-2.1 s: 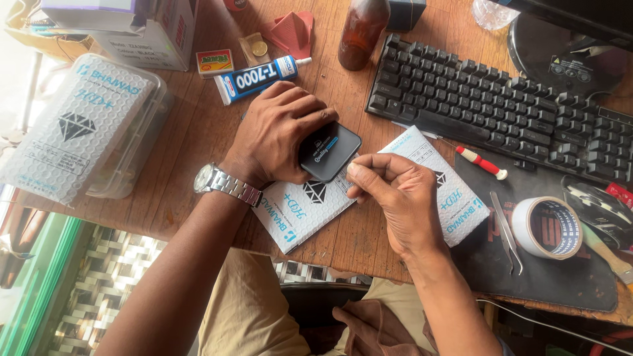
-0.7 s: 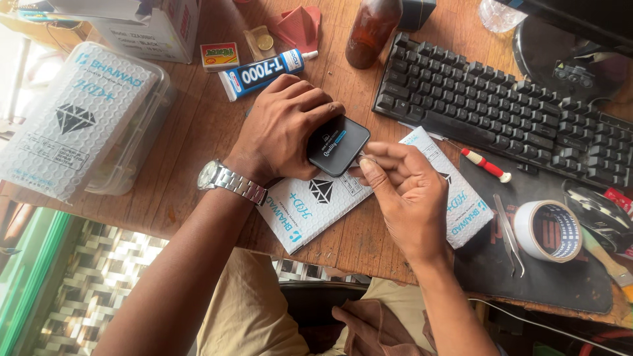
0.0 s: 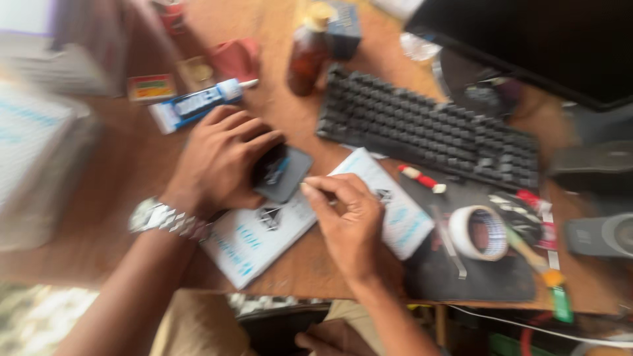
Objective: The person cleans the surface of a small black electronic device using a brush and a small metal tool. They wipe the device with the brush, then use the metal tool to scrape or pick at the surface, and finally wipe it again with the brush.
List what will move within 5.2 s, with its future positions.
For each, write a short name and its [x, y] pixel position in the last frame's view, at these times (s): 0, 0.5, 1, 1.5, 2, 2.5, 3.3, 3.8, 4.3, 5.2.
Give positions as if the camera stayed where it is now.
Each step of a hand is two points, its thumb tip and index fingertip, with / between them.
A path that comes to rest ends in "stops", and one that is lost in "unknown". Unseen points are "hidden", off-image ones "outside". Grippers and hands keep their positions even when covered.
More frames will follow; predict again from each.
black smartphone with printed screen film: [273, 166] [279, 166] [281, 168] [279, 167] [280, 167] [281, 167] [281, 165] [283, 165] [290, 135] [262, 116]
small thin metal blade: [310, 179] [310, 180] [313, 180] [315, 178] [318, 180] [317, 179] [317, 182] [376, 206] [456, 215] [457, 216]
left hand: [260, 196]/[281, 136] [271, 190]/[291, 135] [269, 192]/[292, 138] [274, 190]/[292, 138] [277, 188]/[294, 139] [277, 189]/[293, 139] [275, 190]/[293, 139] [275, 188]/[294, 139] [295, 135]/[303, 137] [261, 138]/[302, 138]
right hand: [306, 192]/[309, 184] [313, 189]/[313, 182] [314, 190]/[314, 183] [318, 186]/[318, 181] [321, 194]/[324, 185] [323, 188]/[324, 183] [328, 190]/[328, 185] [391, 211]/[392, 202] [460, 228]/[467, 220] [462, 225]/[466, 221]

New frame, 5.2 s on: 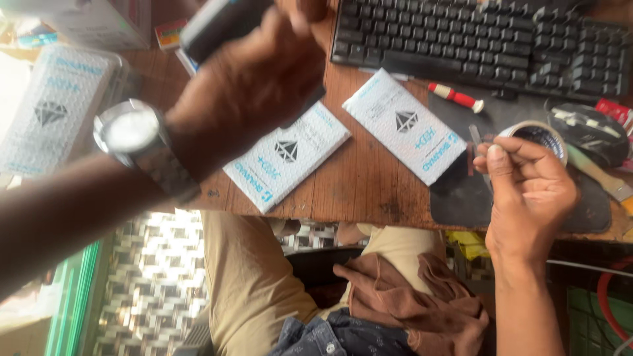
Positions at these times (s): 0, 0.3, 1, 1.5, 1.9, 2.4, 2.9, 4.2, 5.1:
black smartphone with printed screen film: [247, 42] [237, 52] [253, 104] [257, 113] [288, 130] [283, 137] [290, 138] [282, 103] [261, 111]
left hand: [251, 68]/[294, 63] [236, 61]/[281, 43] [247, 107]/[264, 74] [247, 125]/[271, 82] [275, 140]/[316, 109] [269, 181]/[317, 117] [275, 173]/[331, 123] [291, 154]/[318, 78] [277, 162]/[278, 87]
right hand: [493, 151]/[499, 146] [503, 146]/[511, 140] [465, 119]/[465, 108] [502, 167]/[506, 154] [394, 188]/[398, 175] [387, 223]/[386, 214] [383, 220]/[384, 207] [429, 179]/[433, 164] [483, 142]/[491, 132]

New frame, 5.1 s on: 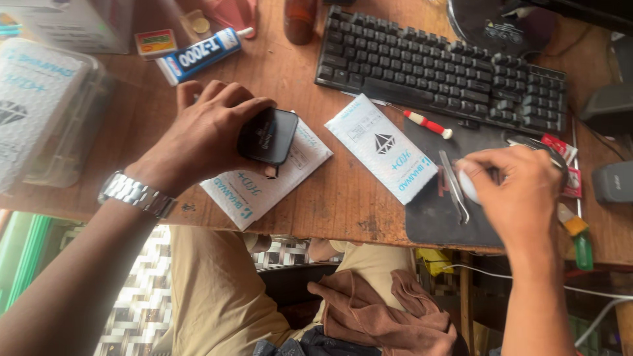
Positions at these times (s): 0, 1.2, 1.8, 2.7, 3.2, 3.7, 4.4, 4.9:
black smartphone with printed screen film: [254, 131] [255, 136] [257, 141] stops
right hand: [465, 167]/[473, 158] [353, 152]/[353, 135] [312, 146]/[316, 144] [310, 160]/[309, 153] [307, 156]/[304, 146] [308, 149]/[318, 135] stops

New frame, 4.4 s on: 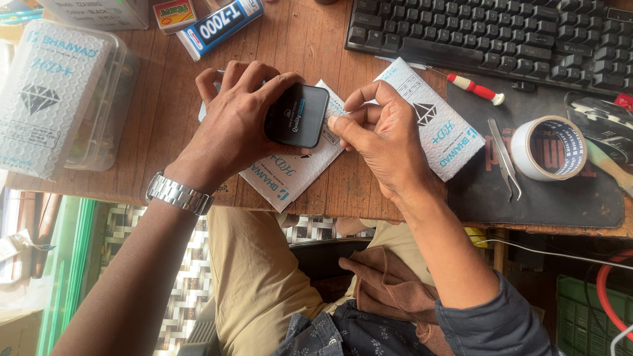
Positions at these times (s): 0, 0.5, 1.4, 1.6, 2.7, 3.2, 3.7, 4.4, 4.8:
small thin metal blade: [326, 120] [325, 117] [332, 110] stops
right hand: [332, 121]/[345, 103] [333, 119]/[350, 107] [342, 111]/[359, 103] [339, 112]/[358, 105] [342, 108]/[364, 114] [341, 107]/[363, 115] [340, 108]/[355, 116] [347, 104]/[364, 109] [343, 104]/[360, 111]

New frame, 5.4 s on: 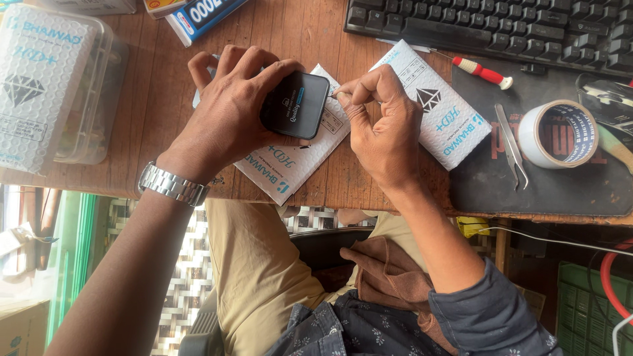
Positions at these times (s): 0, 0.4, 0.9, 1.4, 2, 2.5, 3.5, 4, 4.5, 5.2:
black smartphone with printed screen film: [279, 101] [278, 101] [277, 105] [273, 120] [270, 116] [267, 112] [267, 120] stops
small thin metal blade: [332, 96] [332, 96] [338, 107] [335, 129] [330, 128] [319, 130] [320, 127] [319, 129] [317, 131] [323, 131]
left hand: [291, 151]/[299, 69] [295, 156]/[301, 71] [278, 168]/[306, 81] [263, 173]/[305, 98] [278, 188]/[302, 92] [300, 177]/[287, 92] [299, 181]/[289, 97] stops
right hand: [340, 94]/[358, 103] [336, 95]/[352, 97] [345, 102]/[358, 96] [343, 131]/[344, 125] [337, 134]/[338, 125] [327, 139]/[328, 127] [329, 135]/[327, 128] [329, 135]/[327, 126] [328, 139]/[324, 129] [331, 127]/[326, 126]

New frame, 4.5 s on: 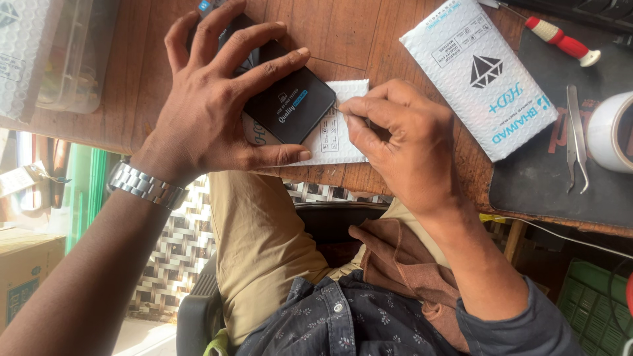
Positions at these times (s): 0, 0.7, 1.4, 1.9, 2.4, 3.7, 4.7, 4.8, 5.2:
right hand: [349, 119]/[345, 106] [355, 103]/[348, 102] [360, 99]/[344, 100] [349, 113]/[350, 108] stops

